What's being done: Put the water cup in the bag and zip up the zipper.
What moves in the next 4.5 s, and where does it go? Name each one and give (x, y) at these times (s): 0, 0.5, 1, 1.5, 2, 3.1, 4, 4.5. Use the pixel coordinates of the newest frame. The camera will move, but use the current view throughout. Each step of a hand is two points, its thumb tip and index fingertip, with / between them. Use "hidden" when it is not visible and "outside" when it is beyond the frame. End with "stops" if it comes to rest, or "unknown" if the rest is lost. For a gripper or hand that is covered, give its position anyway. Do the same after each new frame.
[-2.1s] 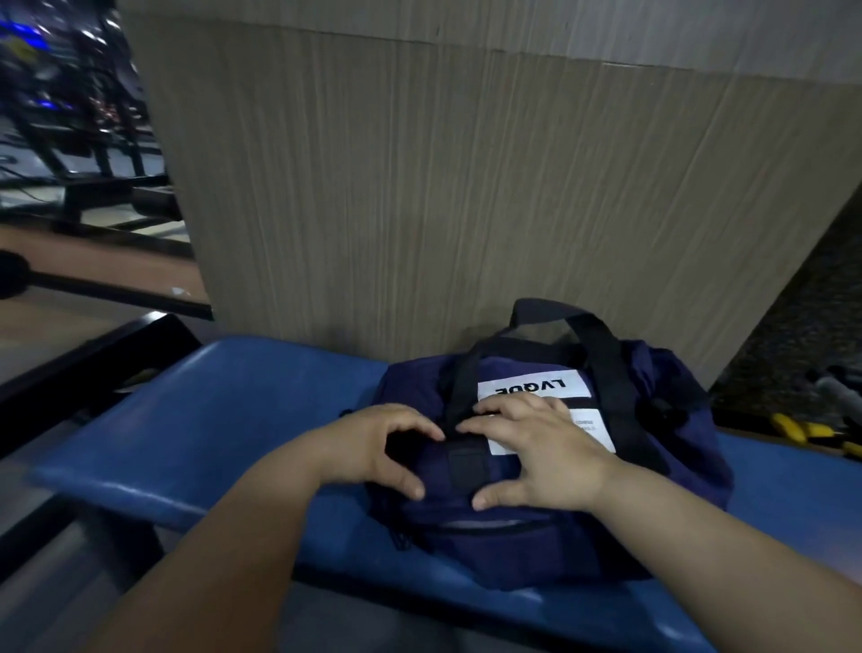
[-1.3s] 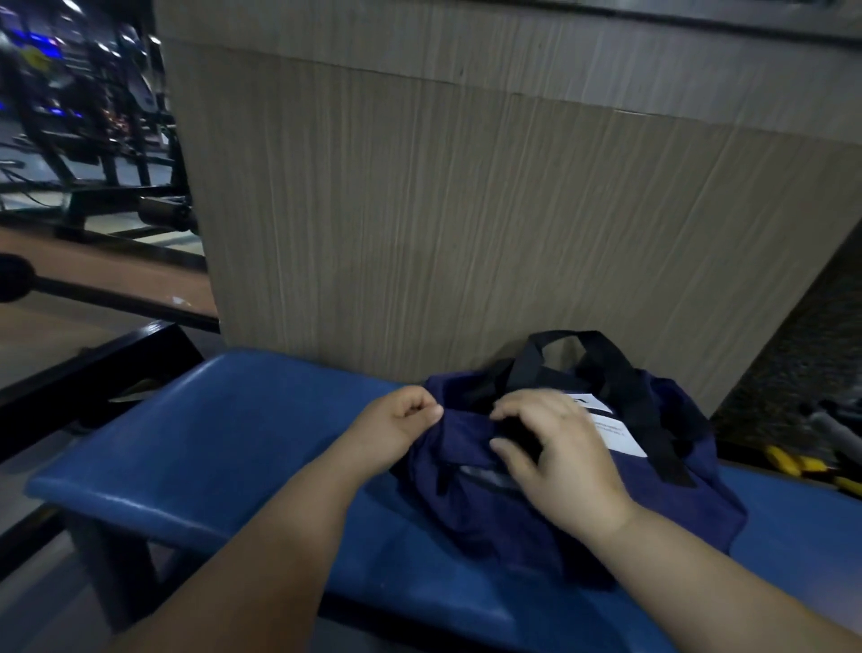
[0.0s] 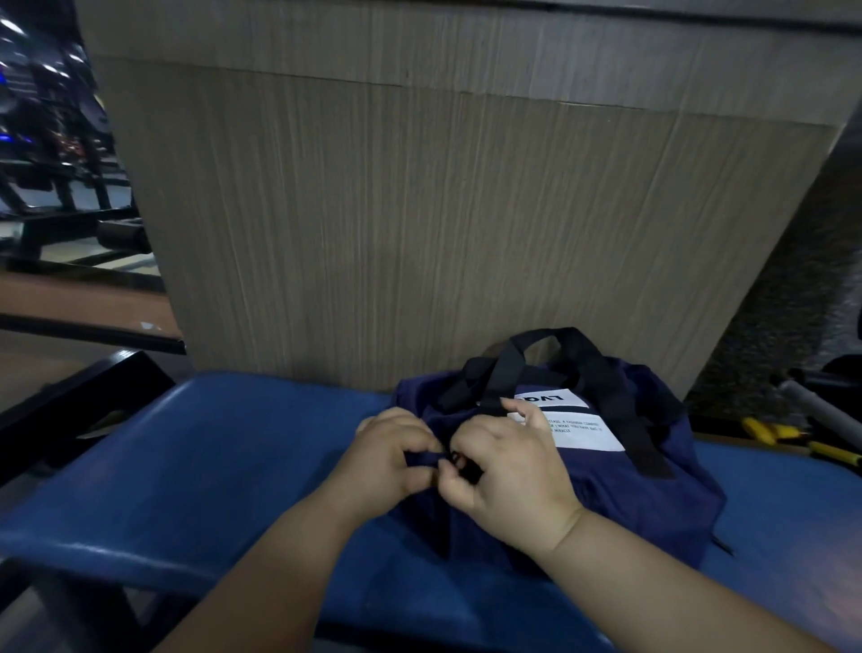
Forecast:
navy duffel bag: (555, 460) (552, 461) (541, 466) (535, 471) (526, 473) (521, 466) (537, 462) (534, 467)
left hand: (446, 473)/(452, 442) (448, 472)/(437, 472) (497, 496)/(448, 479) (502, 451)/(460, 442) (509, 366)/(458, 348) (605, 394)/(587, 403) (659, 444)/(634, 394) (643, 475)/(637, 448)
right hand: (444, 459)/(463, 465) (477, 453)/(498, 471) (530, 462)/(546, 483) (582, 450)/(599, 439) (604, 433)/(568, 418) (611, 391)/(625, 371) (688, 426)/(696, 406) (690, 430)/(678, 405)

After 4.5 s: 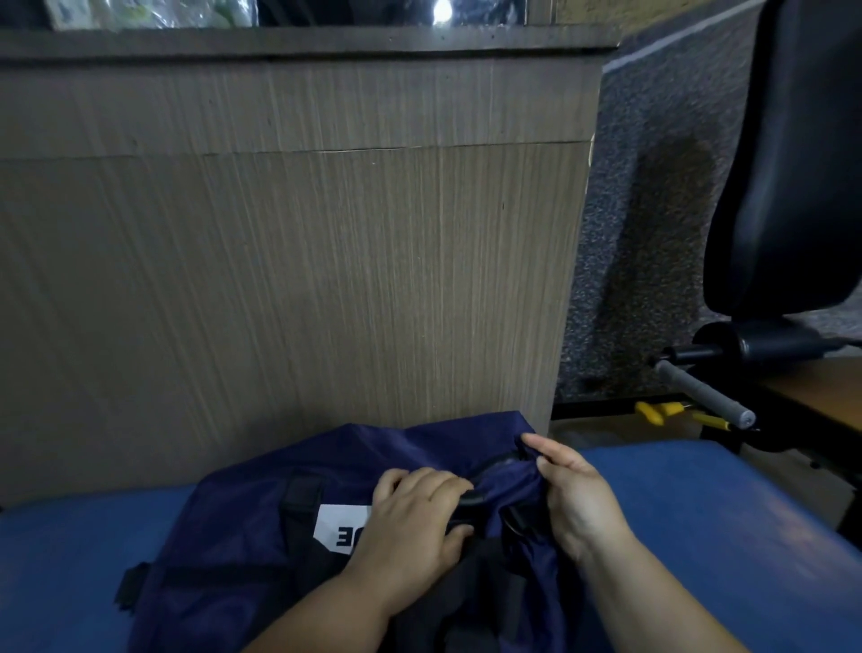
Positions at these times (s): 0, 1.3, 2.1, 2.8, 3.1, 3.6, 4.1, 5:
navy duffel bag: (366, 555) (398, 546) (390, 550) (363, 595) (367, 600) (375, 592) (383, 507) (438, 545)
left hand: (474, 537)/(474, 501) (502, 424)/(494, 442) (369, 420)/(357, 437) outside/(257, 556) outside/(266, 574) (220, 559)/(227, 579) (233, 386)/(244, 395) (423, 419)/(429, 372)
right hand: (533, 462)/(515, 438) (519, 452)/(510, 440) (507, 448)/(509, 438) (511, 640)/(459, 507) (479, 551)/(473, 544) (466, 563)/(455, 541) (503, 383)/(492, 398) (523, 413)/(520, 391)

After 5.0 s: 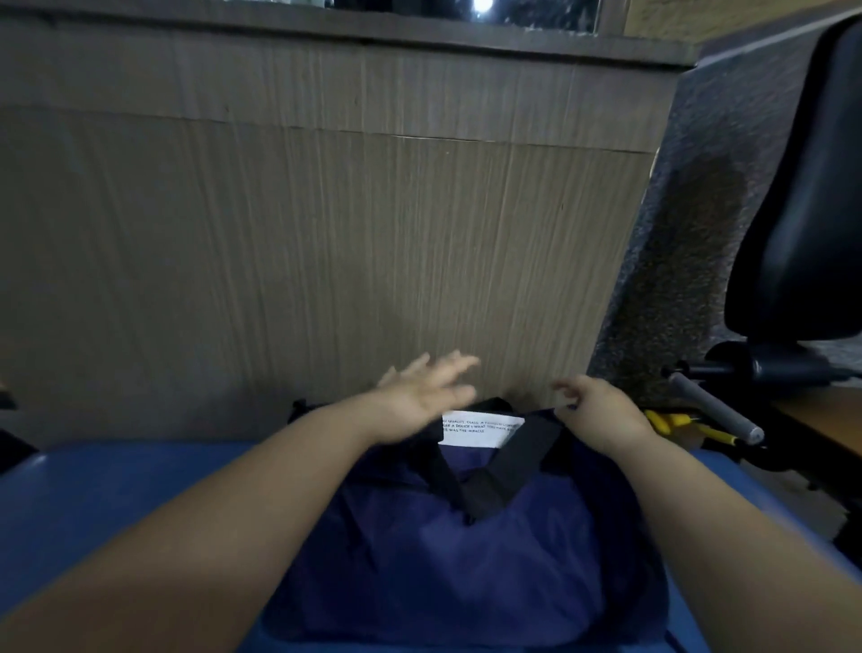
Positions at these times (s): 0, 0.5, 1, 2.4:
navy duffel bag: (465, 518) (456, 523) (451, 526) (473, 457)
left hand: (477, 398)/(478, 356) (460, 453)/(441, 437) (563, 487)/(544, 434) (570, 437)/(545, 388)
right hand: (557, 405)/(553, 384) (485, 478)/(496, 440) (531, 476)/(541, 427) (591, 456)/(592, 430)

